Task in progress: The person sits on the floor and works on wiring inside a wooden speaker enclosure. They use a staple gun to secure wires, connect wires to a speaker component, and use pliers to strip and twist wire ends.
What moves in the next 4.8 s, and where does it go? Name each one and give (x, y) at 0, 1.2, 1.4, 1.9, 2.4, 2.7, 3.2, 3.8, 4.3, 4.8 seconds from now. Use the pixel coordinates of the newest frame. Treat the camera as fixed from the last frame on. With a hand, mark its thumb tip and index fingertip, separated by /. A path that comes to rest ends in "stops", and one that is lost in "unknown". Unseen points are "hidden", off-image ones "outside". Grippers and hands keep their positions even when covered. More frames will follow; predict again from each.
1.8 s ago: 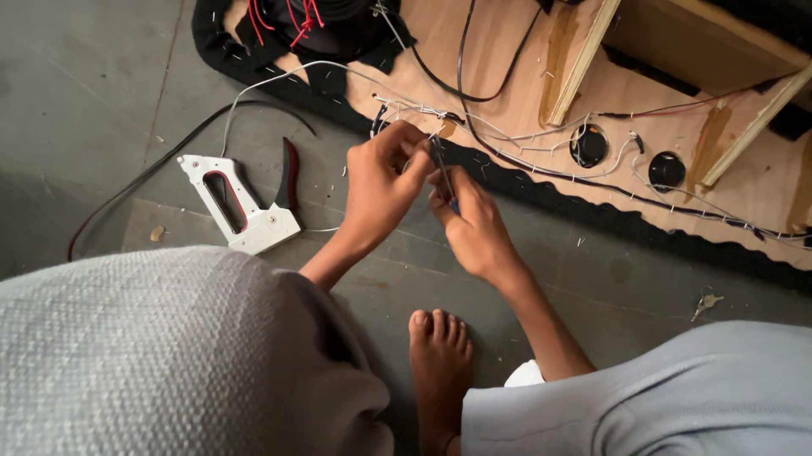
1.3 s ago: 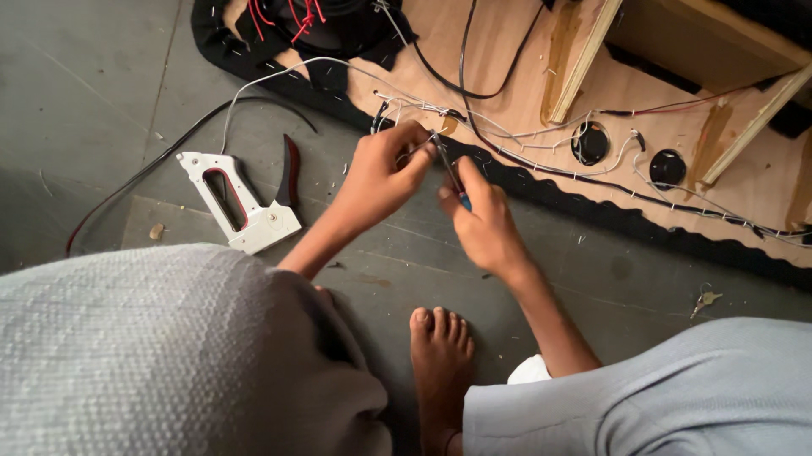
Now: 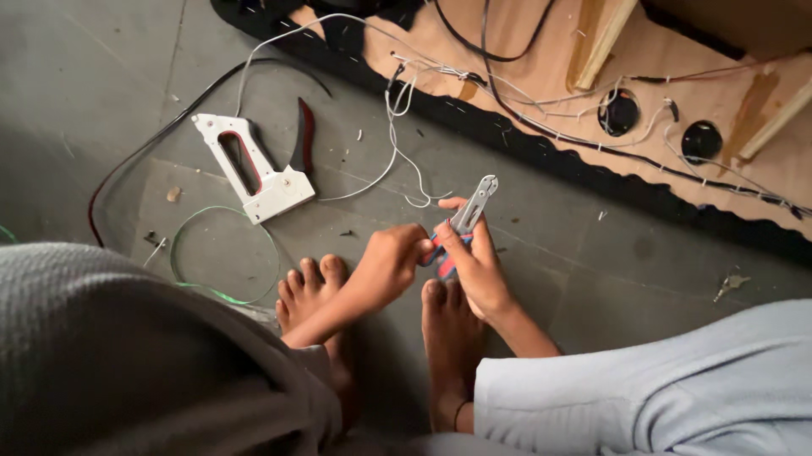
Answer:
red and blue wire stripper pliers: (464, 223) (464, 183) (475, 174) (457, 188) (453, 192) (450, 191) (449, 191) (458, 189) (532, 196) (483, 206)
white wire with split ends: (395, 149) (391, 143) (389, 144) (386, 123) (385, 127) (383, 128) (383, 131) (392, 142) (390, 165) (390, 165)
left hand: (427, 242)/(423, 246) (427, 189)/(421, 189) (422, 167)/(425, 174) (419, 149)/(423, 148) (422, 158)/(427, 157) (423, 156)/(427, 157) (423, 153)/(426, 160) (449, 179)/(401, 188) (398, 205)/(374, 178) (353, 190)/(344, 181)
right hand: (443, 231)/(444, 204) (435, 196)/(447, 187) (438, 184)/(453, 175) (450, 207)/(447, 178) (446, 220)/(442, 201) (442, 213)/(443, 199) (442, 215)/(447, 205) (447, 209)/(460, 214) (519, 202)/(515, 180) (471, 214)/(472, 196)

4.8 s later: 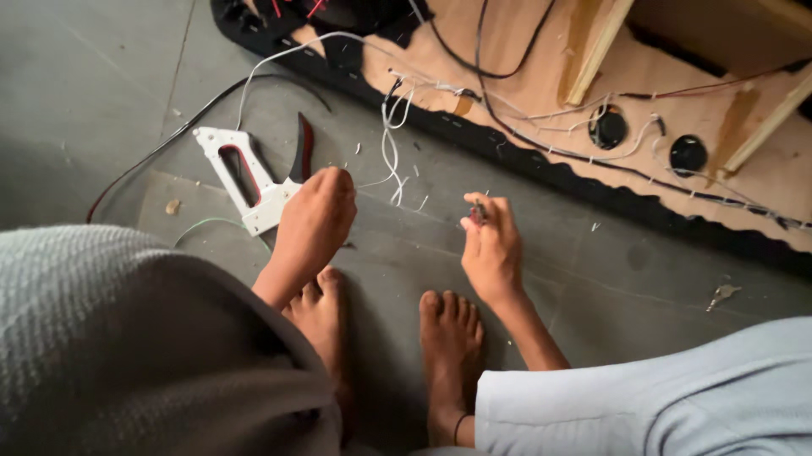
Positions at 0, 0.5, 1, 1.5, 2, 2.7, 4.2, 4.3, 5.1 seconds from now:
red and blue wire stripper pliers: (478, 213) (499, 221) (473, 170) (474, 155) (464, 163) (476, 165) (479, 188) (474, 190) (521, 117)
white wire with split ends: (392, 165) (391, 148) (392, 139) (393, 118) (392, 120) (388, 122) (383, 117) (382, 117) (401, 125)
left hand: (354, 195)/(346, 186) (399, 150)/(375, 125) (440, 183)/(435, 175) (432, 153)/(429, 155) (428, 155)/(430, 157) (430, 161)/(433, 161) (436, 160)/(432, 162) (437, 163)/(434, 168) (438, 135)/(448, 139)
right hand: (467, 221)/(468, 203) (484, 220)/(486, 209) (441, 165)/(449, 160) (439, 158)/(448, 159) (439, 159)/(459, 132) (442, 157)/(467, 123) (445, 161)/(486, 123) (442, 166)/(473, 132) (475, 133)/(482, 117)

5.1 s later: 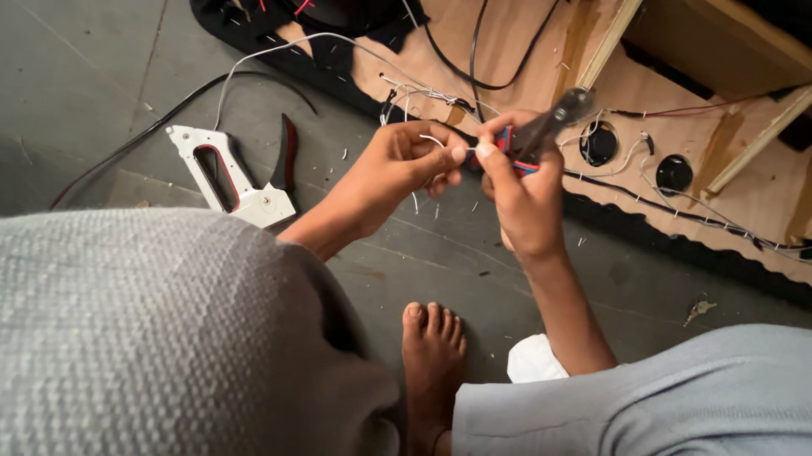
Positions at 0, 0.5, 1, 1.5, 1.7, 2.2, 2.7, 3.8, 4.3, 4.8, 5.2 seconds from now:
red and blue wire stripper pliers: (533, 133) (464, 169) (472, 168) (469, 178) (503, 180) (527, 231) (494, 235) (476, 180) (478, 171) (487, 181) (506, 167)
white wire with split ends: (412, 133) (440, 130) (439, 133) (419, 122) (425, 117) (447, 93) (449, 104) (461, 84) (463, 88) (437, 110) (408, 130)
left hand: (451, 146)/(459, 150) (447, 134)/(443, 140) (453, 136)/(441, 143) (466, 162)/(417, 167) (458, 155)/(414, 169) (434, 133)/(452, 138) (446, 145)/(443, 127) (448, 130)/(447, 136) (454, 137)/(448, 145) (465, 164)/(436, 165) (436, 162)/(392, 160)
right hand: (486, 145)/(494, 130) (453, 181)/(448, 183) (453, 175)/(469, 184) (446, 186)/(455, 208) (480, 168)/(469, 188) (493, 222)/(494, 208) (482, 240)/(480, 224) (457, 203)/(459, 184) (455, 197)/(467, 186) (465, 194)/(483, 190) (485, 165)/(488, 165)

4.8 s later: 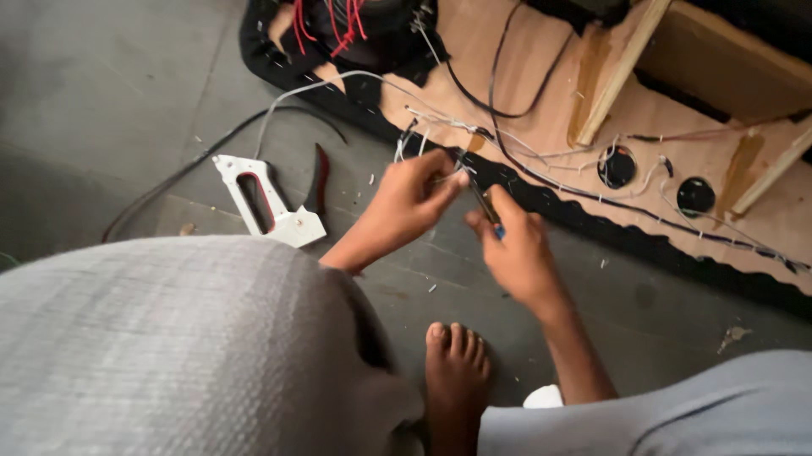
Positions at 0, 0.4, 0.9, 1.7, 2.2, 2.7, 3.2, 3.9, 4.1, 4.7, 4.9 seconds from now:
red and blue wire stripper pliers: (483, 203) (504, 189) (471, 228) (517, 243) stops
long white wire: (343, 76) (343, 76) (330, 73) (481, 62) (415, 130) (404, 116) (402, 130) (486, 192) (488, 192) (458, 207) (459, 192)
white wire with split ends: (420, 147) (400, 161) (391, 185) stops
left hand: (468, 186)/(440, 187) (441, 184)/(399, 183) (275, 128)/(261, 123) (485, 149)/(453, 120) (488, 173)/(488, 161) (489, 175)/(491, 171) (485, 175)/(482, 161) (482, 154)/(465, 126) (485, 148)/(471, 118) (480, 141)/(466, 105) (462, 106)/(451, 82)
right hand: (469, 215)/(486, 210) (489, 185)/(492, 185) (469, 230)/(482, 210) (510, 184)/(517, 188) (486, 198)/(499, 198) (496, 182)/(533, 149) (486, 179)/(529, 140) (493, 160)/(530, 125) (498, 151)/(527, 124) (486, 156)/(507, 118) (499, 153)/(527, 120)

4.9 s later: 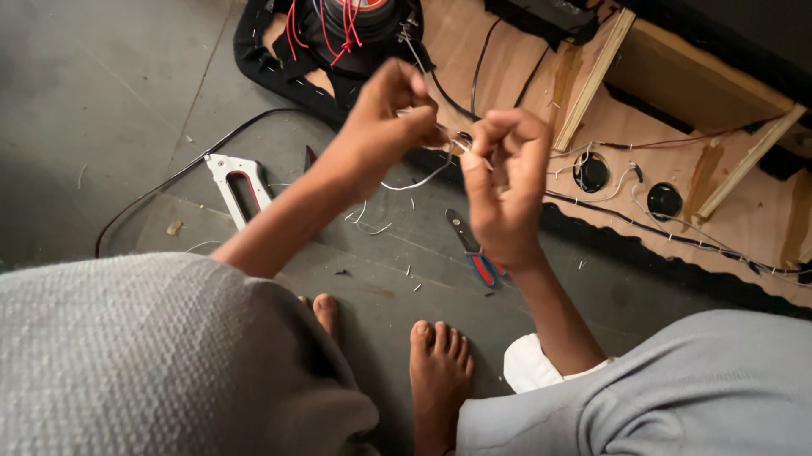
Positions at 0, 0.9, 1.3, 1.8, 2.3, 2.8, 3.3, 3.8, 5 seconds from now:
red and blue wire stripper pliers: (472, 247) (472, 247) (468, 233) (476, 164) (457, 158) (465, 164) (466, 165) (466, 164) (476, 158)
long white wire: (419, 184) (415, 114) (386, 111) (414, 121) (368, 113) (368, 114) (368, 114) (366, 117) (354, 144)
left hand: (436, 110)/(427, 88) (433, 124)/(433, 120) (416, 116)/(408, 119) (445, 124)/(431, 128) (447, 129)/(433, 136) (448, 136)/(434, 139) (445, 137)/(433, 139) (443, 137)/(429, 140) (419, 134)/(434, 154)
right hand: (469, 154)/(493, 122) (475, 156)/(488, 146) (469, 263)/(483, 231) (452, 185)/(449, 166) (454, 188)/(453, 151) (453, 183)/(461, 183) (454, 177)/(459, 186) (456, 178)/(469, 183) (450, 166)/(446, 174)

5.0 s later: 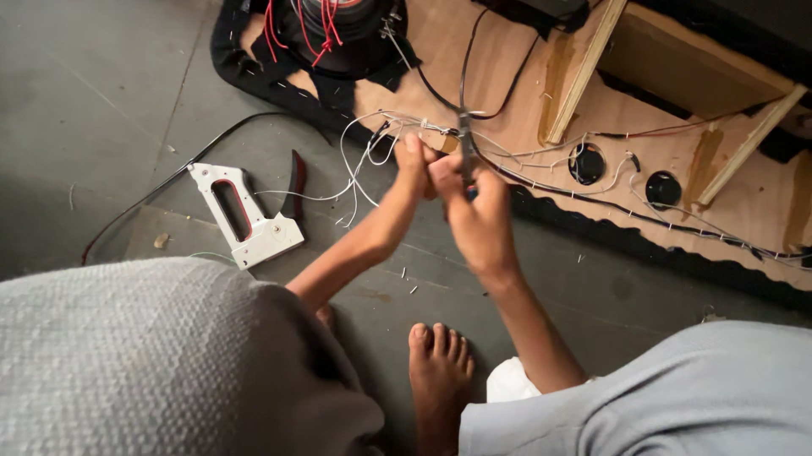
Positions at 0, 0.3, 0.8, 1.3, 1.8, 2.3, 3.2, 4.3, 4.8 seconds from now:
red and blue wire stripper pliers: (467, 160) (466, 161) (506, 145) (479, 175) (464, 190) (448, 187) (454, 186) (500, 234) (497, 232)
long white wire: (344, 142) (348, 141) (349, 136) (352, 135) (349, 132) (349, 133) (350, 133) (360, 151) (328, 137)
left hand: (410, 130)/(426, 149) (419, 135)/(429, 160) (444, 156)/(445, 166) (420, 143)/(412, 137) (417, 136)/(415, 142) (433, 152)/(430, 154) (433, 151)/(429, 157) (424, 202)/(399, 219) (205, 123)/(241, 138)
right hand: (441, 166)/(437, 174) (439, 174)/(436, 187) (486, 147)/(470, 145) (466, 182)/(447, 175) (446, 211)/(442, 200) (438, 216)/(435, 201) (436, 194)/(440, 211) (481, 229)/(484, 237) (441, 215)/(449, 190)

